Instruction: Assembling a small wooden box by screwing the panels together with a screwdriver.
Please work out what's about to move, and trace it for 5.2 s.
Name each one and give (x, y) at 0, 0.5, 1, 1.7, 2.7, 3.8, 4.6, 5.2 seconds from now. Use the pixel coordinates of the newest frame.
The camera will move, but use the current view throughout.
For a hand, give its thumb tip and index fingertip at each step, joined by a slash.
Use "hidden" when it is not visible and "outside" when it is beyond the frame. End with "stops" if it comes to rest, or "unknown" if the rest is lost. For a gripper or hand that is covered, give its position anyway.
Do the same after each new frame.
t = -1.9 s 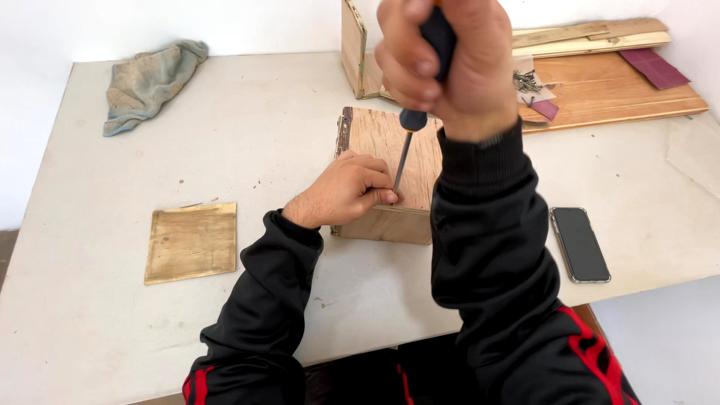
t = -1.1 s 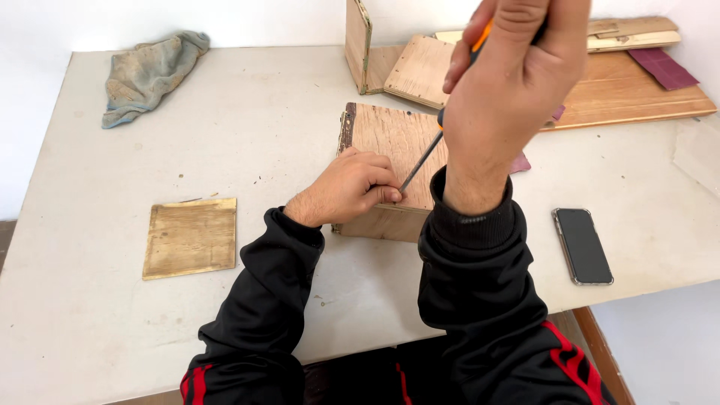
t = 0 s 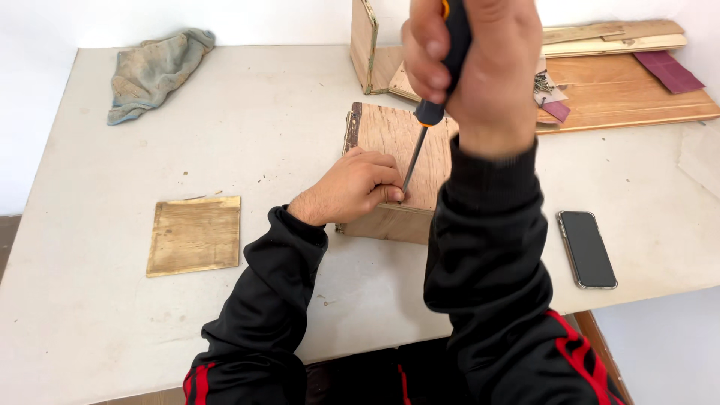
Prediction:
navy and orange screwdriver: (429, 114) (439, 118) (447, 128) (442, 137) (438, 122) (454, 131) (444, 144) (464, 156)
right hand: outside/(450, 33) outside/(503, 14) (520, 17)/(491, 68) (521, 23)/(495, 86) outside/(457, 35) (528, 0)/(509, 20) (485, 20)/(453, 61) (544, 33)/(526, 48)

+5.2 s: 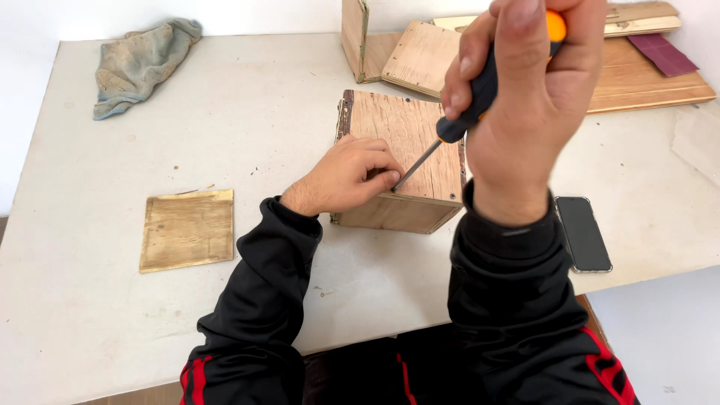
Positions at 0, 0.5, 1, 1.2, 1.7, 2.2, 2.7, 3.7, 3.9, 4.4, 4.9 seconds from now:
navy and orange screwdriver: (450, 130) (513, 212) (466, 242) (448, 256) (434, 250) (447, 259) stops
small wooden box: (397, 159) (397, 159) (397, 159) (397, 159) (397, 159) (397, 159) (414, 165) (456, 160) (470, 161) stops
small dark screw: (394, 190) (471, 148) (529, 116) stops
left hand: (397, 174)/(395, 183) (429, 210)/(443, 194) (436, 246)/(429, 245) (418, 259)/(418, 259) (411, 268)/(411, 257) (301, 165)/(296, 146) (396, 235)/(358, 202) (394, 228)/(392, 217) (381, 227)/(377, 213) (396, 158)/(404, 137) (369, 158)/(371, 158)
right hand: outside/(515, 17) (707, 204)/(659, 198) (532, 228)/(507, 233) (486, 241)/(475, 243) (465, 244)/(463, 236) (467, 254)/(470, 233) (491, 222)/(491, 191) (474, 218)/(491, 190) (510, 215)/(524, 188) (492, 215)/(528, 193) (499, 214)/(526, 190)

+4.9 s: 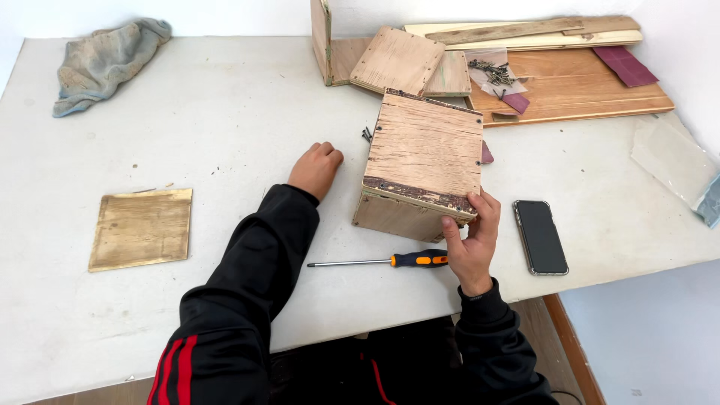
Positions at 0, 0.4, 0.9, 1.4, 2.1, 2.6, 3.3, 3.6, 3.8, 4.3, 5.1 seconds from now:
navy and orange screwdriver: (398, 260) (398, 260) (398, 260) (398, 260) (398, 260) (398, 260) (400, 263) (401, 268) (425, 261) (562, 169) (523, 94)
small dark screw: hidden (325, 150) hidden hidden (421, 189) stops
left hand: (335, 160)/(336, 161) (320, 154)/(328, 146) (422, 185)/(428, 178) (427, 190)/(437, 182) (432, 198)/(422, 183) (431, 192)/(420, 194) (412, 180)/(416, 177) (398, 193)/(401, 176) (386, 244)/(390, 232) (434, 225)/(450, 208) (438, 171)/(452, 172)
right hand: (450, 216)/(474, 193) (451, 225)/(483, 195) (440, 243)/(449, 226) (441, 243)/(449, 227) (443, 243)/(449, 228) (444, 244)/(450, 230) (422, 263)/(442, 246) (422, 282)/(436, 260) (455, 266)/(465, 249) (643, 89)/(621, 78) (576, 0)/outside

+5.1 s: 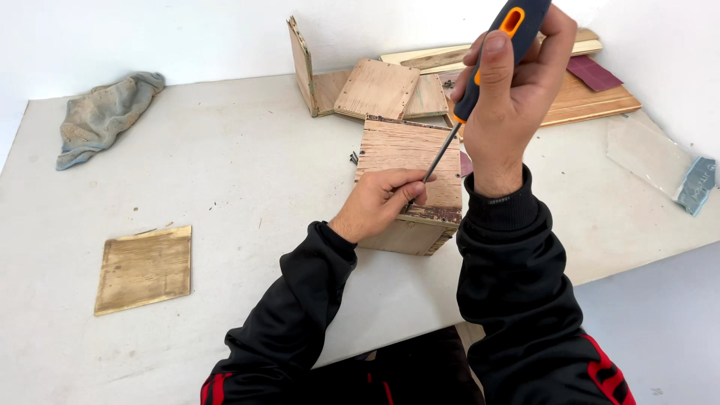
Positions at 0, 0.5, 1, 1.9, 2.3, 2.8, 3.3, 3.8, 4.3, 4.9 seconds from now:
navy and orange screwdriver: (464, 111) (447, 104) (448, 101) (452, 115) (472, 119) (485, 115) (466, 117) (453, 117) (460, 120) (463, 128)
left hand: (420, 184)/(433, 184) (416, 183)/(428, 190) (415, 182)/(429, 189) (421, 183)/(431, 199) (424, 185)/(433, 199) (421, 180)/(431, 198) (423, 188)/(429, 209) (421, 188)/(432, 206) stops
right hand: (503, 33)/(515, 17) (468, 21)/outside outside (496, 44)/(467, 26) (479, 31)/(522, 33) (489, 41)/(531, 34) (505, 65)/(484, 41) (449, 78)/(481, 35) (497, 76)/(466, 42) (512, 77)/(466, 34)

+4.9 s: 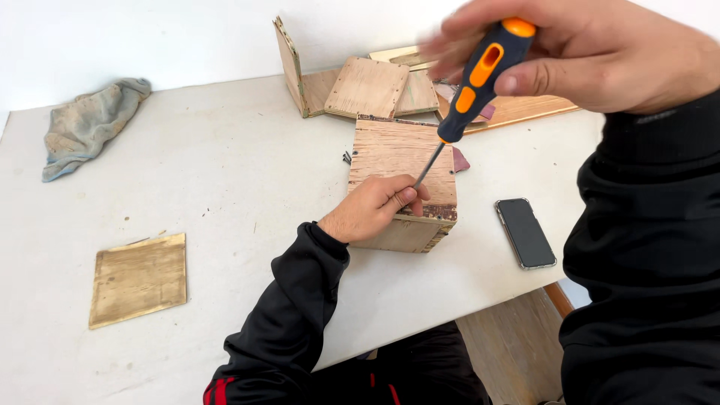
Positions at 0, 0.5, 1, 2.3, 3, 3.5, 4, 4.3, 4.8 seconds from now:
navy and orange screwdriver: (451, 130) (447, 122) (430, 127) (436, 125) (428, 124) (428, 141) (432, 151) (419, 148) (429, 138)
small dark screw: (404, 207) (404, 208) (403, 207) (398, 208) (392, 212) (386, 215) (383, 215) (377, 215) (387, 216)
left hand: (413, 189)/(425, 201) (411, 185)/(425, 198) (409, 186)/(420, 201) (408, 190)/(418, 203) (417, 209)/(421, 207) (416, 242)/(413, 181) stops
right hand: (499, 76)/(451, 33) (450, 16)/(478, 34) outside/(442, 37) outside/(479, 11) outside/(459, 31) (495, 21)/(466, 70) (504, 18)/(475, 89) (492, 19)/(455, 62) (520, 19)/(492, 72)

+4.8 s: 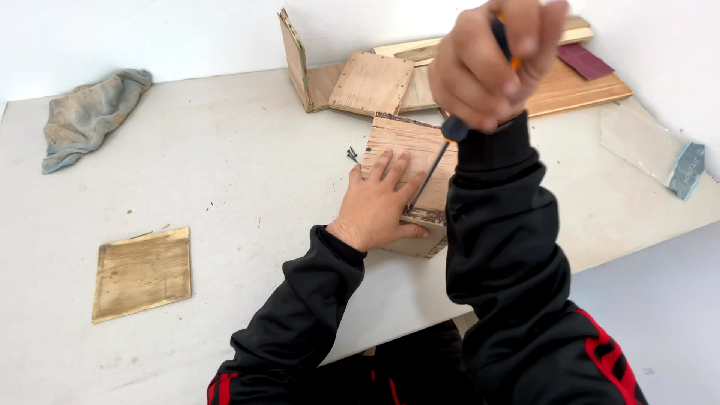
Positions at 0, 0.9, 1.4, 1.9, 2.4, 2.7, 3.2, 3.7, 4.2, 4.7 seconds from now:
navy and orange screwdriver: (454, 129) (451, 121) (434, 140) (447, 132) (448, 130) (454, 129) (451, 134) (463, 129) (456, 129) (449, 146)
right hand: (557, 6)/(525, 62) outside/(513, 41) (472, 47)/(463, 82) (511, 5)/(479, 30) (535, 16)/(502, 68) outside/(495, 40) (536, 22)/(505, 69) (538, 13)/(498, 49) (535, 3)/(490, 32) (545, 69)/(515, 108)

